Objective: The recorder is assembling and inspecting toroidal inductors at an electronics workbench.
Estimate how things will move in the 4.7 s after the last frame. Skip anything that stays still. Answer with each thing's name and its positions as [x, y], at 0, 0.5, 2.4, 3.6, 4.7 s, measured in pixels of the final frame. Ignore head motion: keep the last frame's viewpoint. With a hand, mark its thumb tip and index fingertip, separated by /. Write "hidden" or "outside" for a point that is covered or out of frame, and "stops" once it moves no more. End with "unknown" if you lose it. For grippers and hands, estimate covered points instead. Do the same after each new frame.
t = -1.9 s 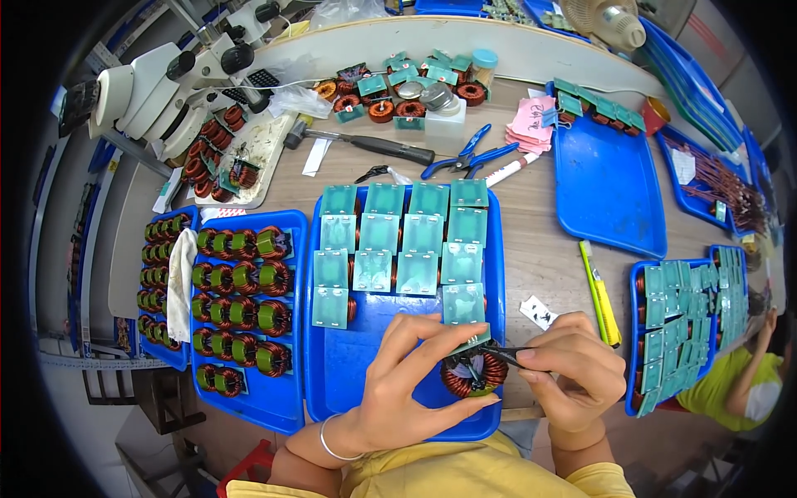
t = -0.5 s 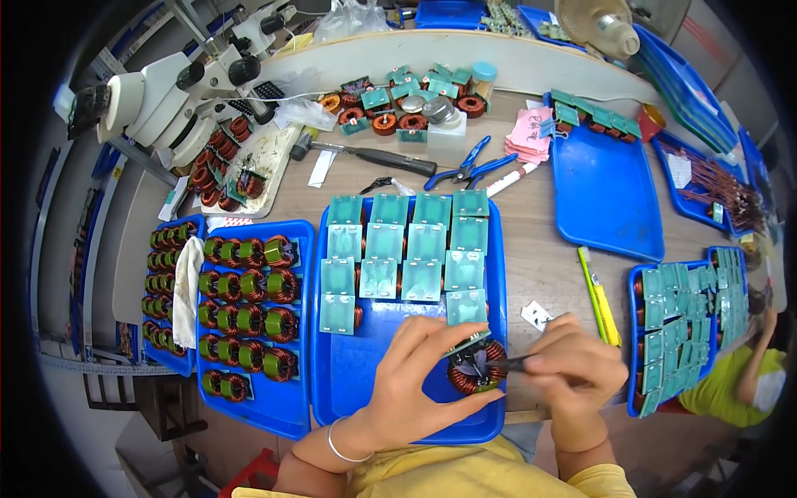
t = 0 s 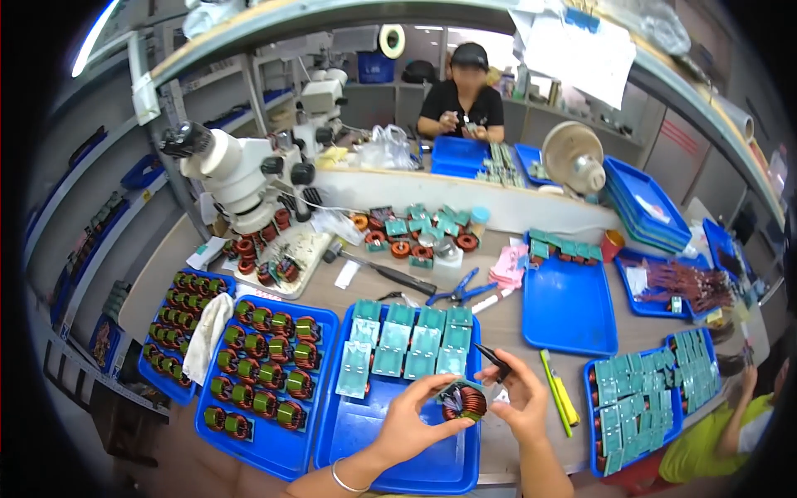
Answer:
copper toroidal inductor with green board: [462, 401] [460, 385] [508, 371] hidden [522, 365]
black tweezers: [494, 360] [485, 348] [523, 346] hidden [551, 340]
white paper tissue: hidden hidden outside [708, 322] [593, 463]
left hand: [467, 427]/[454, 378] [465, 408]/[453, 356] outside [692, 418]/[692, 309] outside
right hand: [479, 406]/[496, 351] [465, 408]/[488, 339] [502, 380]/[522, 340] [515, 362]/[540, 329] [524, 369]/[553, 333]

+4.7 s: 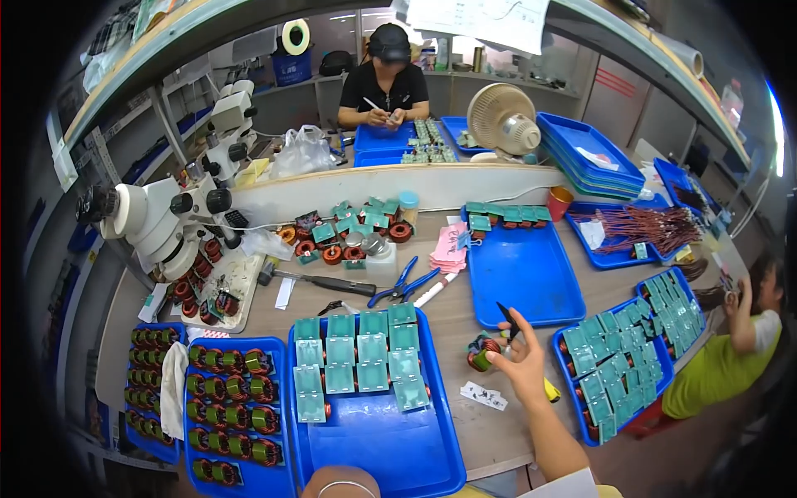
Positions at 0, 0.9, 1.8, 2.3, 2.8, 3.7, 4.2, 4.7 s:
white paper tissue: [560, 487] hidden hidden [539, 380] [533, 408] [509, 487] [477, 454] [491, 425]

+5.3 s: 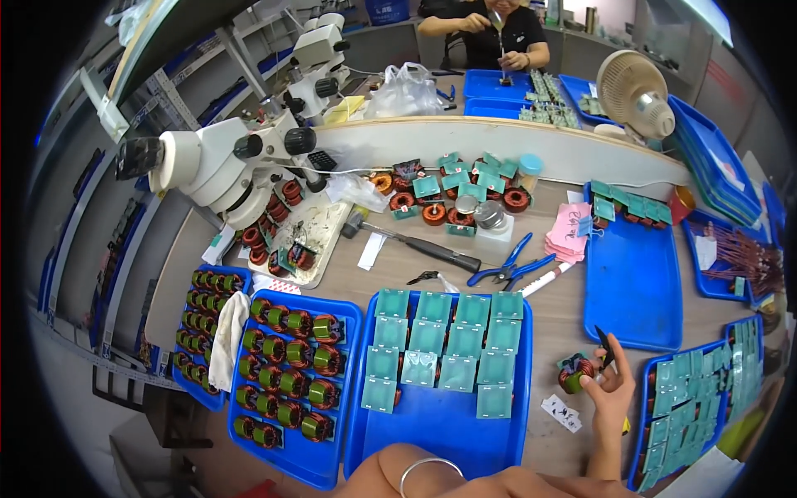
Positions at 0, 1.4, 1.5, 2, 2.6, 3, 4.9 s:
copper toroidal inductor with green board: [575, 372] [578, 368] [579, 368] [574, 367] [584, 363] [589, 363] [624, 367]
black tweezers: [605, 345] [608, 345] [608, 345] [604, 343] [610, 341] [615, 341] [662, 342]
white paper tissue: [704, 478] outside outside outside hidden hidden hidden

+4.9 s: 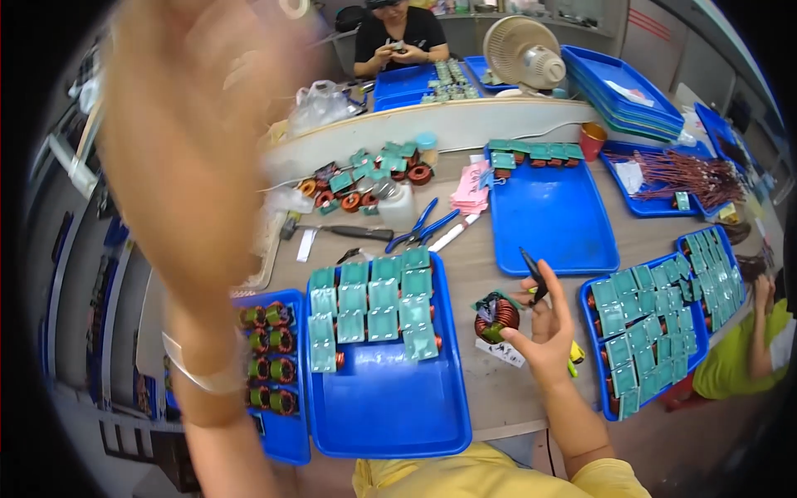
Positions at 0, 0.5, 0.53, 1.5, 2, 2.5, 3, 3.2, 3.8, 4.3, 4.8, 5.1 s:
copper toroidal inductor with green board: [496, 317] [408, 433] [406, 435] [410, 448] [415, 451] [394, 433] [406, 439] [409, 440] [404, 429] [410, 427] [412, 420] [308, 483]
black tweezers: [534, 275] [447, 373] [444, 374] [459, 391] [451, 396] [445, 373] [417, 393] [425, 395] [413, 384] [407, 389] [414, 378] [418, 371]
right hand: [451, 402]/[478, 312] [425, 462]/[453, 360] [424, 463]/[450, 361] [427, 474]/[448, 397] [426, 488]/[447, 399] [443, 452]/[458, 358] [424, 465]/[416, 391] [424, 461]/[424, 390] [422, 456]/[414, 379] [425, 463]/[411, 376] [422, 431]/[406, 369] [430, 417]/[420, 346]

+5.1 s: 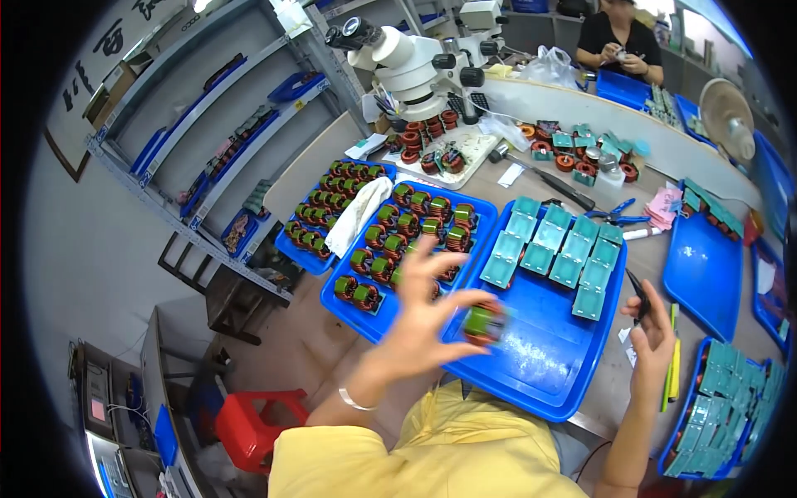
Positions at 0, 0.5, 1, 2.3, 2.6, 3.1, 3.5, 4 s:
copper toroidal inductor with green board: [483, 322] [388, 312] stops
copper toroidal inductor with green board: [499, 270] [499, 270] [496, 273] [624, 327] [624, 330] [630, 328] [630, 333] [621, 326]
black tweezers: [639, 294] [637, 292] [632, 294] [673, 312] [673, 310] [676, 320] [675, 324] [661, 352]
left hand: [485, 348]/[491, 306] [386, 333]/[388, 299] [500, 293]/[486, 255] [602, 370]/[621, 308] [602, 370]/[619, 308] [605, 367]/[627, 304] [603, 371]/[621, 309] [605, 371]/[614, 311]
right hand: [628, 329]/[644, 284] [624, 324]/[642, 282] [619, 323]/[638, 282] [603, 372]/[679, 304] [605, 374]/[681, 302] [605, 371]/[686, 310] [601, 376]/[679, 314] [642, 365]/[669, 350]

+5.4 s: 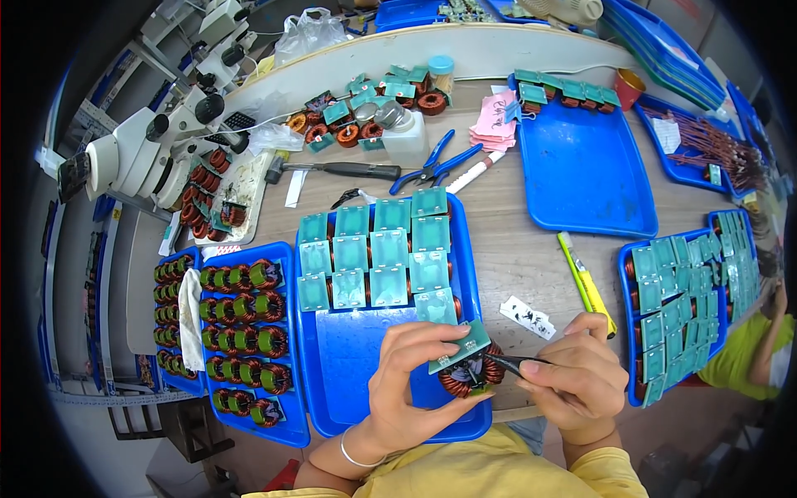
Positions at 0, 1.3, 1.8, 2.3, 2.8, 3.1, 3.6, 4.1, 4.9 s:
black tweezers: hidden [509, 366] [516, 364] [514, 364] [515, 362] [516, 360] [546, 286] [541, 306] [503, 300]
left hand: [486, 391]/[453, 345] [482, 383]/[454, 352] [486, 391]/[461, 349] [483, 391]/[460, 348] [480, 391]/[461, 351] [482, 391]/[463, 352] [485, 401]/[455, 336] [488, 413]/[475, 333] [477, 398]/[442, 328]

